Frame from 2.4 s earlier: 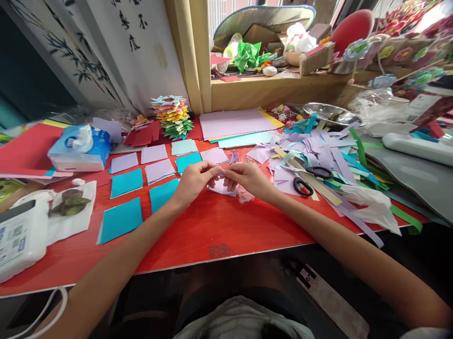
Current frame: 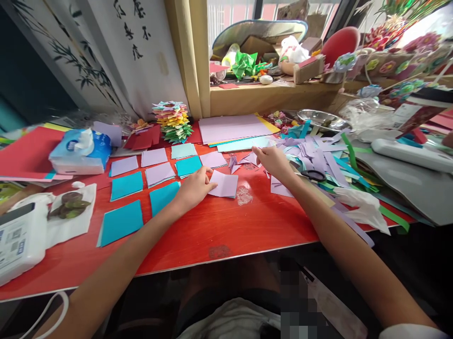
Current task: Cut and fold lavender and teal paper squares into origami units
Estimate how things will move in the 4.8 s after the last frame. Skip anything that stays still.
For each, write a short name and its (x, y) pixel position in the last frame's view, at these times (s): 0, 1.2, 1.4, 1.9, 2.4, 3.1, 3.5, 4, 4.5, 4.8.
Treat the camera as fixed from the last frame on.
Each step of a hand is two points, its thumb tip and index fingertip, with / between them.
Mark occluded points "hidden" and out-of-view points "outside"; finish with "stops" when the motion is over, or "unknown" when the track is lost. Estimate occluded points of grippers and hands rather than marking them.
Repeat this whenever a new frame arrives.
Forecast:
lavender paper square: (224, 185) (224, 192) (223, 192) (218, 175) (218, 176) (227, 178) (228, 178) (230, 181) (228, 187) (227, 187)
left hand: (218, 182)/(214, 175) (214, 184)/(223, 181) (214, 177)/(217, 180) (209, 171)/(211, 171) (209, 167)/(210, 167) (216, 182)/(225, 174) (218, 182)/(227, 178) (218, 184)/(228, 180) (220, 178)/(224, 177) (220, 179)/(222, 176)
right hand: (252, 149)/(258, 166) (224, 186)/(220, 170) (224, 177)/(222, 171) (228, 164)/(217, 164) (223, 166)/(215, 172) (225, 166)/(222, 175) (225, 169)/(220, 175) (223, 172)/(218, 171) (223, 177)/(217, 169) (223, 180)/(215, 170)

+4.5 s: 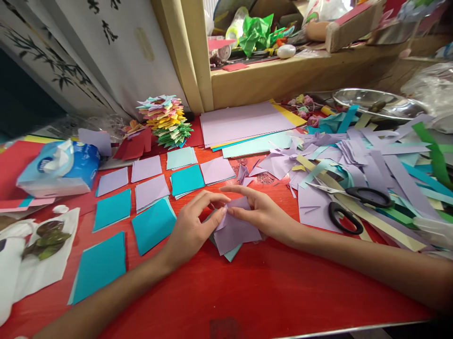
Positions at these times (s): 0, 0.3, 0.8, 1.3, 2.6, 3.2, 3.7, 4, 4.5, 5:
lavender paper square: (236, 228) (235, 229) (233, 228) (232, 218) (232, 221) (233, 221) (230, 222) (231, 220) (228, 223) (229, 226)
left hand: (225, 209)/(229, 206) (224, 210)/(228, 203) (221, 206)/(224, 198) (222, 205)/(224, 194) (221, 202)/(221, 212) (223, 201)/(224, 203) (220, 198)/(223, 195) stops
right hand: (229, 208)/(220, 190) (229, 212)/(218, 193) (225, 217)/(218, 190) (226, 209)/(227, 207) (229, 213)/(225, 202) (232, 208)/(221, 197) (235, 204)/(217, 192) (238, 191)/(224, 181) (232, 200)/(218, 188) (229, 203)/(218, 195)

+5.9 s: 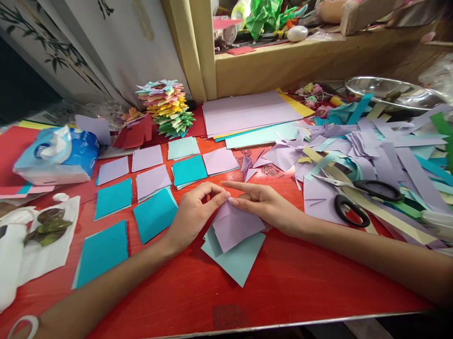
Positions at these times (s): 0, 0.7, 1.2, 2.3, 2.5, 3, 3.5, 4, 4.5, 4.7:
lavender paper square: (235, 224) (233, 212) (229, 167) (232, 184) (228, 180) (230, 181) (232, 181) (227, 187) (227, 195) (231, 201)
left hand: (228, 193)/(229, 200) (219, 186)/(221, 194) (211, 180)/(212, 183) (229, 193)/(230, 189) (226, 191)/(226, 187) (227, 190)/(226, 190) (229, 192)/(227, 189) (222, 185)/(219, 187) (214, 184)/(211, 183) (217, 191)/(218, 192)
right hand: (231, 199)/(222, 182) (233, 195)/(223, 178) (234, 190)/(233, 204) (233, 198)/(238, 209) (234, 194)/(233, 205) (230, 202)/(230, 208) (227, 207)/(231, 215) (228, 212)/(234, 218) (235, 188)/(241, 201) (238, 185)/(236, 200)

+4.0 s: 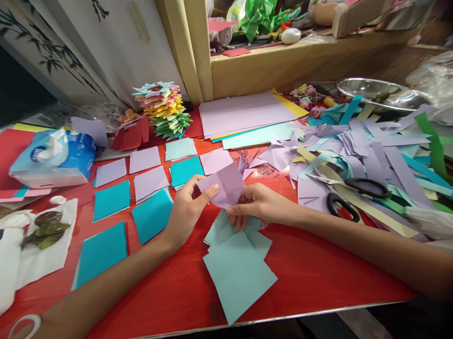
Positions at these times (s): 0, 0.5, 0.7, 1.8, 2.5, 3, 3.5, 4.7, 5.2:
lavender paper square: (224, 186) (223, 195) (227, 200) (233, 207) (229, 208) (227, 222) (229, 205) (225, 178) (227, 194)
left hand: (218, 185)/(216, 187) (211, 184)/(207, 183) (213, 191)/(215, 191) (226, 205)/(231, 202) (227, 200)/(228, 192) (229, 198)/(226, 206) (224, 192)/(221, 201) (222, 191)/(222, 181) (219, 185)/(223, 182)
right hand: (224, 211)/(231, 216) (231, 187)/(237, 200) (234, 184)/(232, 199) (234, 189)/(229, 201) (230, 198)/(222, 190) (229, 211)/(217, 184) (231, 193)/(222, 174) (235, 185)/(237, 181) (234, 186)/(234, 194)

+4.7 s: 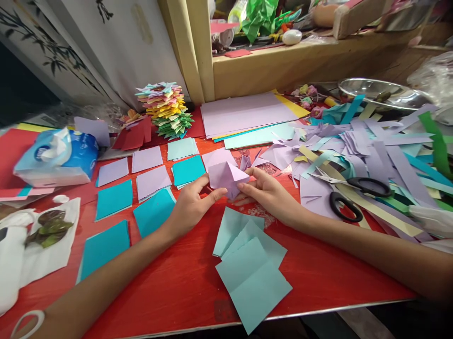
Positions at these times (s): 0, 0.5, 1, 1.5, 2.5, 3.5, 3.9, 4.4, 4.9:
lavender paper square: (228, 178) (230, 194) (233, 197) (234, 200) (237, 208) (238, 204) (232, 191) (231, 188) (227, 187)
left hand: (225, 190)/(225, 181) (222, 185)/(225, 182) (223, 187)/(225, 182) (224, 190)/(227, 188) (230, 195)/(230, 190) (227, 191)/(228, 185) (223, 187)/(224, 179) (224, 188)/(224, 184) (215, 182)/(220, 188)
right hand: (238, 184)/(239, 180) (237, 186)/(237, 194) (240, 183)/(229, 178) (241, 185)/(228, 183) (237, 190)/(226, 181) (240, 182)/(238, 190) (238, 181)/(231, 178) (237, 186)/(230, 185) (243, 187)/(232, 187)

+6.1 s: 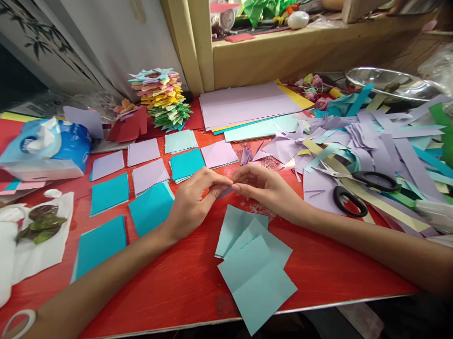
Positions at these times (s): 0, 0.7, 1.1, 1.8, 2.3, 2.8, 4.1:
lavender paper square: (226, 189) (228, 182) (229, 179) (230, 179) (232, 179) (227, 181) (226, 185)
left hand: (226, 186)/(232, 182) (227, 184)/(224, 188) (223, 182)/(223, 177) (222, 182)/(227, 181) (225, 186)/(232, 186) (228, 186)/(227, 168) (227, 188)/(229, 184)
right hand: (235, 186)/(235, 187) (237, 182)/(234, 186) (240, 178)/(236, 172) (241, 180)/(231, 177) (239, 179)/(234, 179) (235, 185)/(235, 175) (233, 189)/(225, 183)

